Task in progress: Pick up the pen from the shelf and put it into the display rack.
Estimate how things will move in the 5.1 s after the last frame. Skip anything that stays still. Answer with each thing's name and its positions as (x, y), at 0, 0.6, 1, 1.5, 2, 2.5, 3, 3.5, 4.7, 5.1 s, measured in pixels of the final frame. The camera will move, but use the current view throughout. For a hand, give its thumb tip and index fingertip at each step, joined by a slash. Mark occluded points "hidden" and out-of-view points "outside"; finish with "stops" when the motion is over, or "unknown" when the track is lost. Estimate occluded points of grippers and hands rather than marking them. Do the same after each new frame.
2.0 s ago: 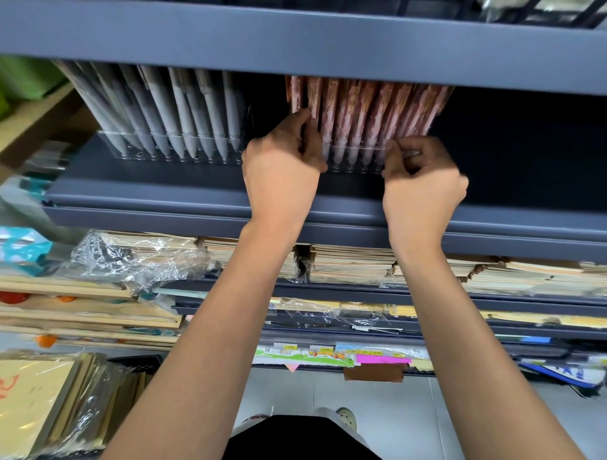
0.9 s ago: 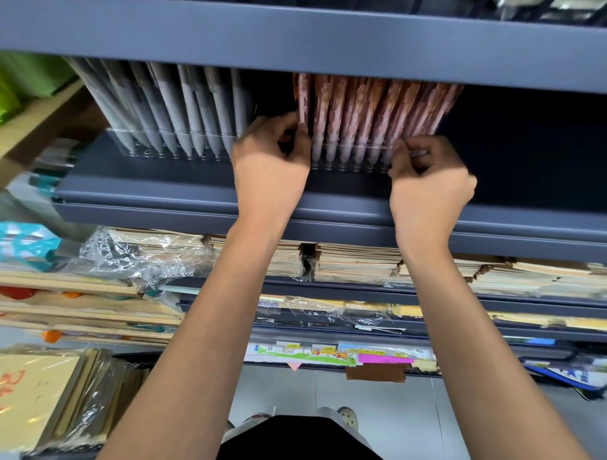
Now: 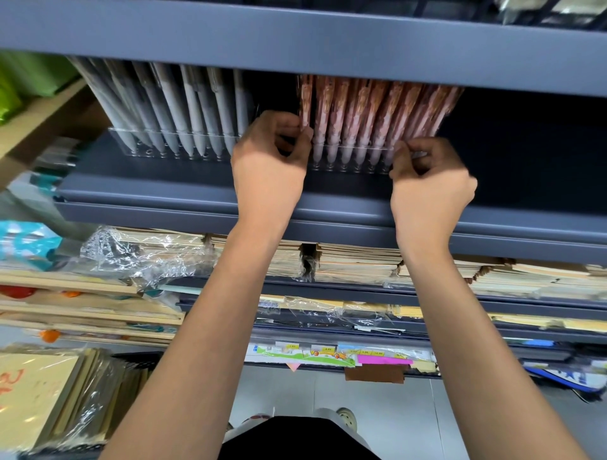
white pen: (107, 106) (107, 106) (107, 106) (107, 106) (99, 75) (100, 77) (101, 96) (94, 95) (65, 92) (65, 92)
left hand: (303, 126)/(293, 125) (303, 133)/(288, 123) (186, 155)/(184, 152) (89, 107)/(64, 96) (114, 82)/(121, 109) (117, 78)/(118, 121) (110, 106)/(93, 106) (103, 105)/(85, 100) (127, 114)/(135, 113) (126, 106)/(128, 108)
right hand: (407, 141)/(404, 147) (406, 141)/(406, 144) (316, 159)/(311, 156) (216, 122)/(253, 106) (215, 128)/(251, 110) (221, 130)/(251, 110) (226, 131)/(254, 116) (229, 134)/(252, 120) stops

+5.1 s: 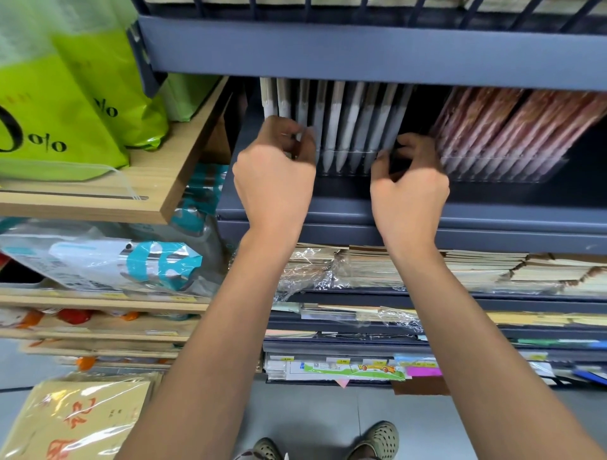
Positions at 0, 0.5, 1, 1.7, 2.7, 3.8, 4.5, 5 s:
white pen with clear cap: (350, 127) (350, 127) (350, 127) (350, 127) (350, 127) (353, 110) stops
left hand: (305, 127)/(298, 129) (317, 124)/(317, 129) (327, 126)/(318, 124) (332, 126)/(335, 127) (334, 125)/(326, 126) (351, 115)/(340, 120) (348, 123)/(349, 138) (349, 115)/(348, 135)

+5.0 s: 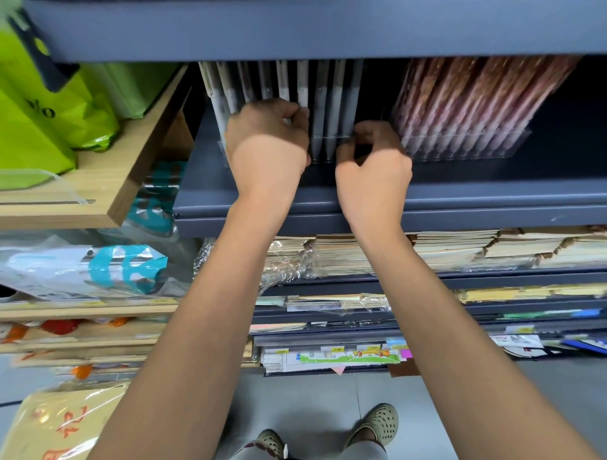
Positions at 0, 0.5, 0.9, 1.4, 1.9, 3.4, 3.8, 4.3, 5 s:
gray pen with clear cap: (320, 108) (320, 108) (320, 108) (319, 98) stops
left hand: (301, 100)/(305, 121) (304, 101)/(304, 113) (306, 100)/(302, 113) (316, 108)/(322, 129) (321, 106)/(320, 107) (321, 105)/(317, 100) (320, 103)/(318, 102) (319, 105)/(318, 103) (316, 110)/(314, 117)
right hand: (353, 142)/(356, 127) (352, 143)/(354, 129) (351, 143)/(354, 130) (360, 132)/(357, 119) (351, 125)/(344, 121) (345, 120)/(351, 119) (349, 128)/(346, 123) (345, 116)/(353, 116) (334, 119)/(347, 123)

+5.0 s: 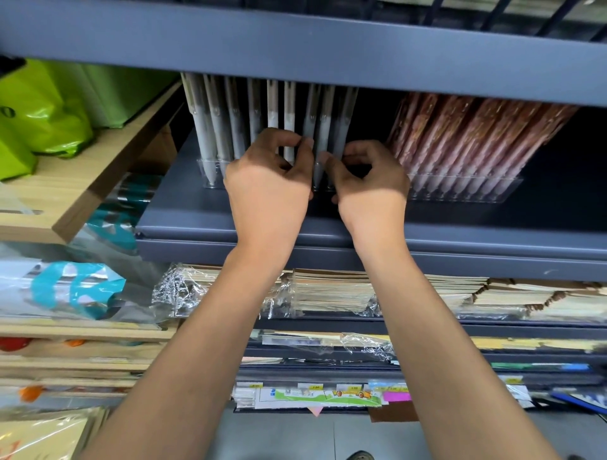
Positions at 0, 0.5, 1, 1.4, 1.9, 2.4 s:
gray pen with clear cap: (310, 123) (309, 124) (307, 124) (308, 124) (308, 124) (309, 138)
left hand: (302, 137)/(300, 144) (306, 134)/(306, 141) (301, 137)/(296, 145) (301, 140)/(294, 147) (301, 141)/(295, 148) (253, 171)/(195, 139)
right hand: (322, 148)/(336, 153) (324, 149)/(338, 152) (328, 148)/(327, 151) (326, 141)/(327, 147) (330, 144)/(328, 150) (327, 156)/(349, 145)

